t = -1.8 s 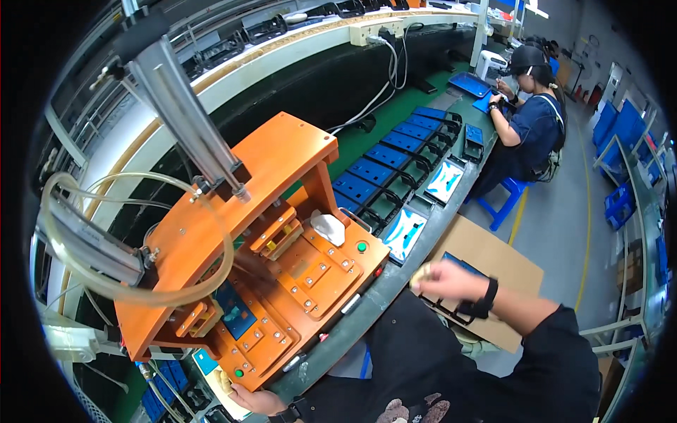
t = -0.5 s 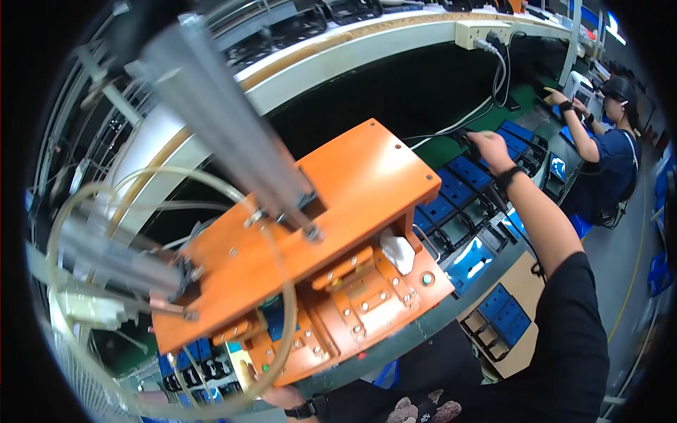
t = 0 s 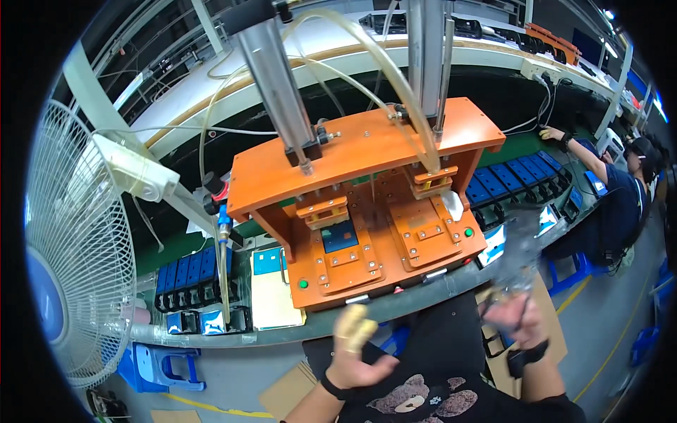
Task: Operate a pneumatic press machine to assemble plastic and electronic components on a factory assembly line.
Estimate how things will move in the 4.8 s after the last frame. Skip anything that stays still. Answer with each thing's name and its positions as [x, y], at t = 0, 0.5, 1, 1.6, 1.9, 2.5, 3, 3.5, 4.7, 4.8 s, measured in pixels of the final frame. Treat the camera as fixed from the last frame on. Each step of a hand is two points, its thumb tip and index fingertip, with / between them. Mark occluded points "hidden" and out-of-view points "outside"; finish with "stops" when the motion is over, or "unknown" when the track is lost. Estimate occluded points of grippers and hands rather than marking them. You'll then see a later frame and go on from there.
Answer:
black plastic frame with handle: [518, 249] [348, 262] [345, 252] stops
pale yellow backing sheet: [274, 291] [274, 291] [274, 291] [274, 291] [270, 291] [262, 303] [317, 366] [385, 346] hidden hidden
thin blue panel: [267, 261] [267, 261] [267, 261] [267, 261] [267, 261] [283, 310] [299, 350] [339, 337] [391, 343] [376, 331]
left hand: [388, 359]/[366, 321] [351, 297]/[345, 266] [343, 285]/[340, 248] [316, 324]/[297, 294] [303, 321]/[291, 308] [267, 328]/[262, 322] [354, 391]/[342, 376] [326, 351]/[327, 342] [371, 353]/[371, 345] [368, 350]/[370, 341]
right hand: [522, 316]/[503, 292] [390, 310]/[368, 297] [413, 332]/[404, 323] [398, 340]/[389, 331] [395, 345]/[387, 336] [343, 359]/[332, 351] [325, 351]/[322, 348] [386, 335]/[380, 329] [456, 315]/[460, 299] [382, 307]/[383, 277]

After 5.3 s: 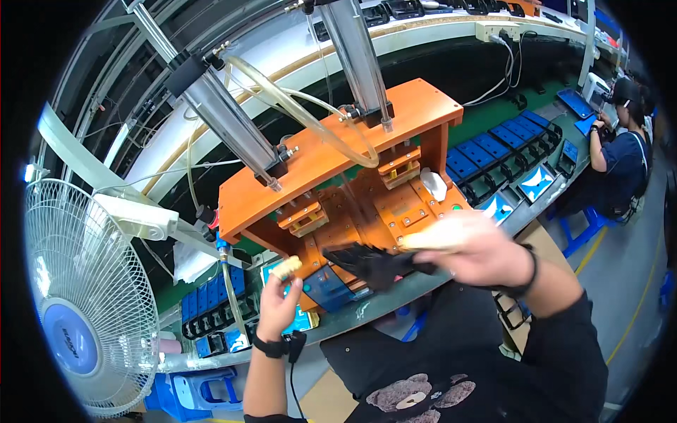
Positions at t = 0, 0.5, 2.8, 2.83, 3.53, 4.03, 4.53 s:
black plastic frame with handle: [370, 262] [582, 274] [537, 315] [537, 315] [543, 310] [535, 319] [536, 319]
thin blue panel: [327, 288] [301, 234] [323, 230] [323, 229] [329, 226] stops
left hand: [302, 281]/[298, 264] [279, 219]/[278, 210] [299, 222]/[291, 207] [299, 222]/[291, 207] [313, 290]/[303, 269] [293, 287]/[280, 272] [307, 287]/[298, 272]
right hand: [431, 258]/[420, 243] [590, 311]/[587, 306] [548, 322]/[552, 320] [548, 318]/[551, 315] [495, 296]/[492, 293] [537, 331]/[535, 341] [538, 327]/[536, 339]

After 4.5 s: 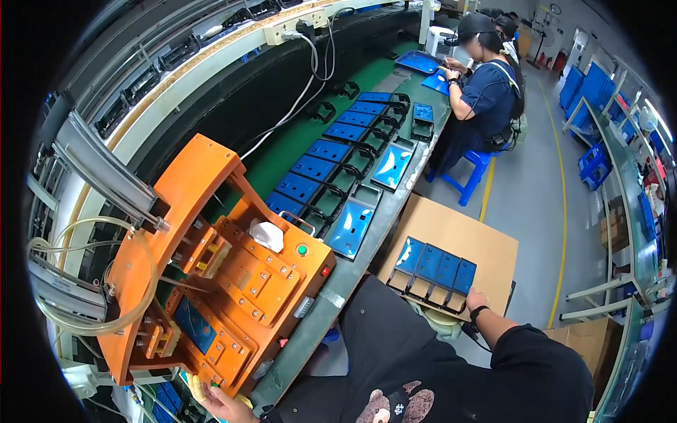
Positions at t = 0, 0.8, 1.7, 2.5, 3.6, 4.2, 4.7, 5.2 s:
black plastic frame with handle: [323, 111] [323, 111] [323, 111] [323, 111] [274, 123] [389, 147] [229, 377] [204, 357]
left hand: [213, 387]/[198, 377] [205, 386]/[193, 372] [207, 398]/[191, 386] [207, 396]/[192, 387] [211, 402]/[196, 385] [216, 394]/[201, 387] [308, 400]/[262, 388] [227, 368]/[202, 340]
right hand: [469, 287]/[474, 296] [367, 123]/[383, 111] [379, 111]/[398, 108] [387, 107]/[396, 113] [285, 142]/[286, 123] [420, 155]/[407, 161] [298, 379]/[268, 377] [318, 355]/[307, 356]

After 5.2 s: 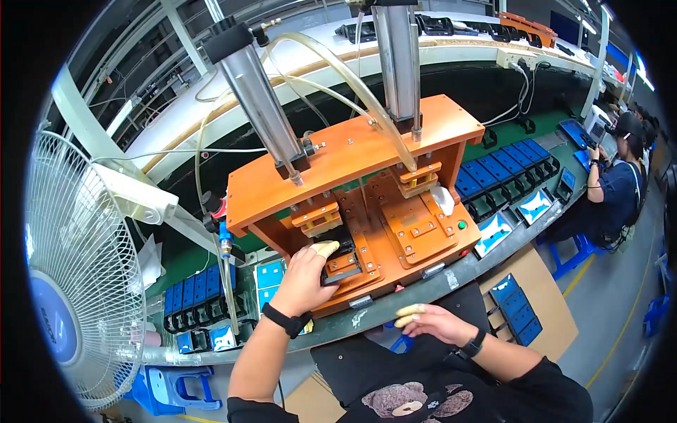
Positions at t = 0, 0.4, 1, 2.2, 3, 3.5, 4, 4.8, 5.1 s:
black plastic frame with handle: [338, 257] [343, 257] [343, 258] [343, 258] [347, 251] [580, 281] [550, 355] [539, 349] [530, 351]
thin blue panel: [276, 323] [276, 323] [276, 323] [278, 324] [329, 297] [320, 240] [295, 225] [292, 226] [308, 232]
left hand: [335, 281]/[335, 245] [346, 294]/[339, 254] [320, 316]/[308, 294] [266, 321]/[262, 317] [303, 294]/[302, 291] [293, 226]/[291, 212] [277, 220]/[274, 215] [280, 208]/[276, 208] [302, 216]/[294, 208]
right hand: [414, 316]/[400, 313] [429, 328]/[419, 323] [403, 345]/[397, 338] [323, 353]/[306, 335] [385, 271]/[375, 258] [590, 322]/[585, 317] [533, 381]/[528, 382] [517, 376]/[519, 376] [509, 381]/[508, 383]

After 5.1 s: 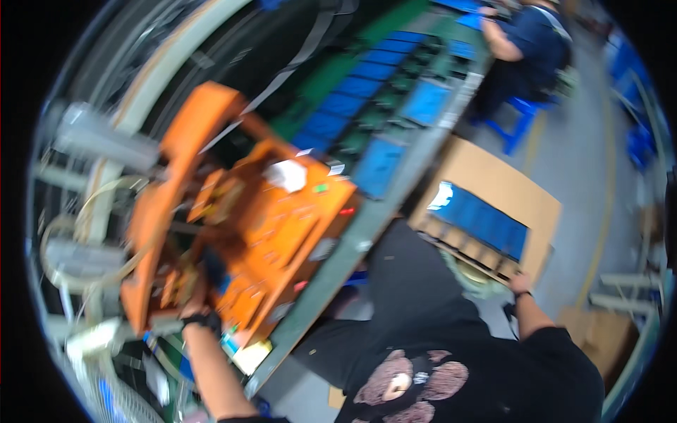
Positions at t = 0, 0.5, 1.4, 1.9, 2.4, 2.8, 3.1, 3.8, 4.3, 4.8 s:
black plastic frame with handle: hidden hidden hidden [369, 98] [243, 299] [234, 290] [227, 295] stops
thin blue panel: [215, 270] [221, 267] [227, 278] [227, 278] [227, 278] hidden hidden hidden hidden hidden
thin blue panel: [225, 343] [225, 343] [225, 343] [225, 343] [225, 343] [225, 343] [225, 343] [236, 333] [237, 335] [240, 412]
left hand: [202, 261]/[195, 255] [219, 283]/[205, 274] [228, 319]/[214, 305] [255, 330]/[231, 320] [282, 335]/[251, 316] [248, 313]/[227, 287] [248, 322]/[216, 297] [255, 331]/[240, 326] [227, 340]/[226, 340] outside
right hand: [511, 278]/[512, 280] [540, 217]/[540, 220] [275, 122]/[282, 112] [413, 125]/[394, 132] [286, 308]/[271, 312] [343, 295]/[333, 293] [350, 305]/[340, 302] [319, 358]/[306, 348] [296, 359]/[271, 351] [265, 349]/[242, 343]

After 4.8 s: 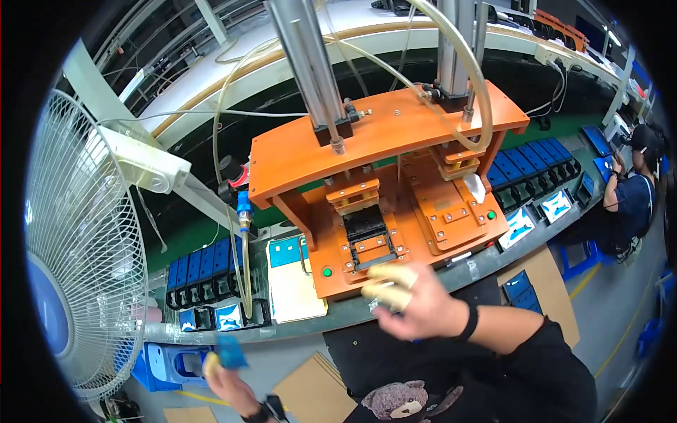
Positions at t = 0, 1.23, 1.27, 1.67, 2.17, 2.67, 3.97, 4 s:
black plastic frame with handle: [368, 235] [571, 363] [566, 369] [540, 379] [532, 369] [531, 365] hidden hidden
thin blue panel: [231, 351] [330, 216] [326, 216] [307, 193] [307, 194] [313, 194] [360, 219] [360, 219]
left hand: [217, 368]/[211, 357] [304, 202]/[300, 188] [304, 201]/[299, 188] [313, 182]/[309, 174] [307, 184]/[303, 175] [310, 187]/[305, 178] [333, 254]/[331, 242] [333, 263]/[332, 251]
right hand: [381, 310]/[373, 291] [563, 384]/[562, 381] [557, 387]/[557, 384] [523, 400]/[520, 398] [520, 389]/[521, 394] [519, 380]/[522, 381] [468, 158]/[471, 150] [458, 152]/[462, 144]

